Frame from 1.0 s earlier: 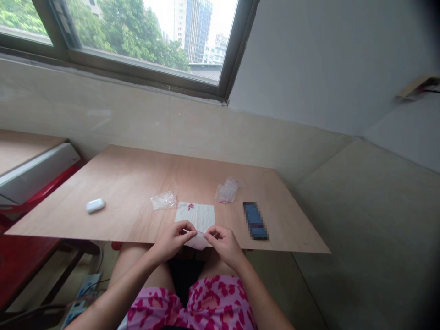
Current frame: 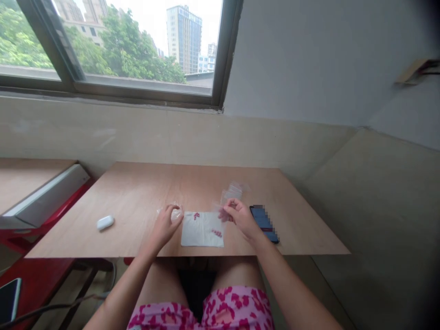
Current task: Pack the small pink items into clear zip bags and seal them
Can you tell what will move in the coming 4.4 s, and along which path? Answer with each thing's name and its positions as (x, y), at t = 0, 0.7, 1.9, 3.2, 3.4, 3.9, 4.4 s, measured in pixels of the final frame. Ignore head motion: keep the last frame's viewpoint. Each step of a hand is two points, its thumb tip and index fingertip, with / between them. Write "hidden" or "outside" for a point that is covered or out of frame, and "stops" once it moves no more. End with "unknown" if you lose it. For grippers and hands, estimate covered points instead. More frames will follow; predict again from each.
clear zip bag: hidden (174, 205) (196, 248) (184, 225) stops
left hand: (182, 213)/(180, 209) (178, 210)/(173, 200) (203, 257)/(203, 238) (189, 228)/(185, 217) stops
right hand: (223, 205)/(227, 207) (214, 229)/(210, 223) (202, 239)/(195, 249) (191, 215)/(190, 218) (198, 214)/(197, 216) (195, 216)/(195, 218) (198, 212)/(196, 212)

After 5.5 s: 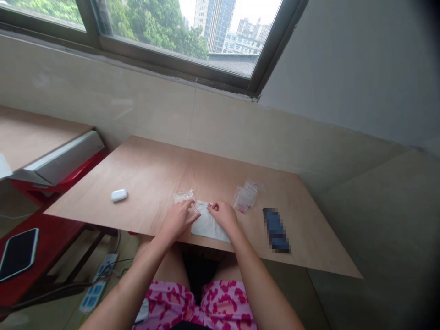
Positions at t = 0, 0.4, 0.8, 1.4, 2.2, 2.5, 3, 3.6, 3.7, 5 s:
clear zip bag: (193, 211) (194, 211) (201, 220) (212, 242) (213, 244) (214, 244) (217, 238) (217, 235) (216, 238) (244, 203)
clear zip bag: (184, 196) (184, 196) (184, 196) (184, 196) (184, 196) (184, 196) (184, 196) (184, 196) (184, 196) (197, 217)
left hand: (199, 214)/(196, 204) (201, 214)/(199, 203) (209, 225)/(207, 211) (217, 236)/(215, 234) (218, 240)/(215, 244) (219, 239)/(214, 242) (218, 232)/(214, 234) (217, 229)/(214, 232) (217, 229)/(214, 232) (201, 223)/(200, 210)
right hand: (210, 208)/(213, 212) (211, 204)/(208, 206) (209, 223)/(206, 223) (224, 237)/(224, 231) (221, 241)/(220, 245) (226, 240)/(226, 247) (232, 237)/(233, 245) (228, 239)/(228, 239) (225, 239)/(225, 239) (229, 238)/(222, 235)

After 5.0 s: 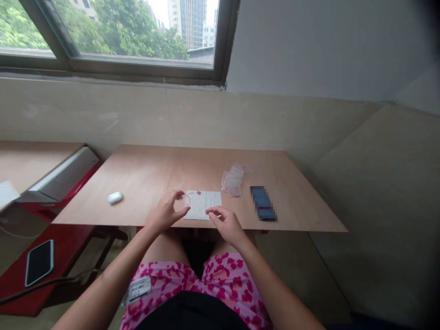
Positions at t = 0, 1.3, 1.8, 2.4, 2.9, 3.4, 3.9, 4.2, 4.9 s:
clear zip bag: (182, 202) (192, 223) (191, 224) (186, 201) stops
left hand: (187, 206)/(184, 195) (197, 227)/(199, 218) (196, 227)/(198, 220) (188, 207)/(186, 198) (189, 206)/(185, 196) stops
right hand: (210, 213)/(205, 213) (196, 222)/(192, 226) (193, 228)/(189, 225) (201, 194)/(200, 193) (198, 193)/(198, 194) (197, 195)/(198, 197) (199, 194)/(200, 197) (194, 192)/(194, 195) (201, 191)/(199, 192)

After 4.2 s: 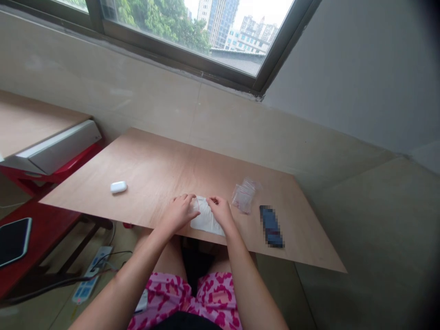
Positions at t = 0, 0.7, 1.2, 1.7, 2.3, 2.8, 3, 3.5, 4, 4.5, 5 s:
clear zip bag: (194, 206) (194, 205) (196, 206) (199, 207) (228, 237) (233, 239) (231, 240) (231, 239) (232, 241) (230, 239) (228, 240)
small pink items: (208, 199) (210, 200) (208, 200) (201, 205) hidden hidden hidden hidden hidden hidden hidden
left hand: (197, 211)/(196, 199) (198, 212)/(196, 200) (198, 212)/(197, 200) (201, 211)/(200, 198) (221, 226)/(216, 223) (224, 232)/(221, 230) (222, 232)/(219, 233) stops
right hand: (207, 200)/(205, 202) (212, 200)/(209, 200) (210, 201)/(208, 201) (202, 205)/(198, 206) (226, 228)/(225, 227) (225, 230)/(227, 227) (224, 231)/(226, 229) (222, 232)/(223, 229) (223, 233)/(223, 226) (225, 232)/(225, 227) (223, 232)/(221, 233)

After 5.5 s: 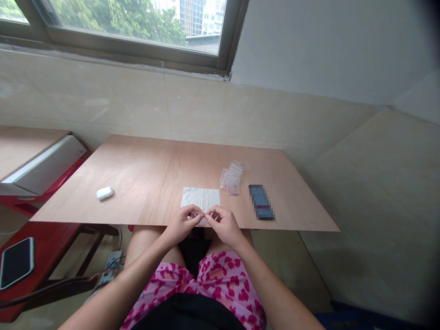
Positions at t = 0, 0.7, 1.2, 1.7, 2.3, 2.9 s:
clear zip bag: (203, 220) (204, 214) (206, 211) (201, 212) (233, 176) (237, 181)
left hand: (204, 214)/(203, 217) (201, 209)/(199, 212) (198, 205)/(197, 208) (193, 200)/(192, 203) (192, 200)/(195, 208) (207, 224)/(212, 212)
right hand: (206, 215)/(206, 219) (210, 212)/(210, 215) (212, 210)/(214, 213) (207, 213)/(208, 208) (236, 183)/(241, 173) (206, 238)/(208, 206)

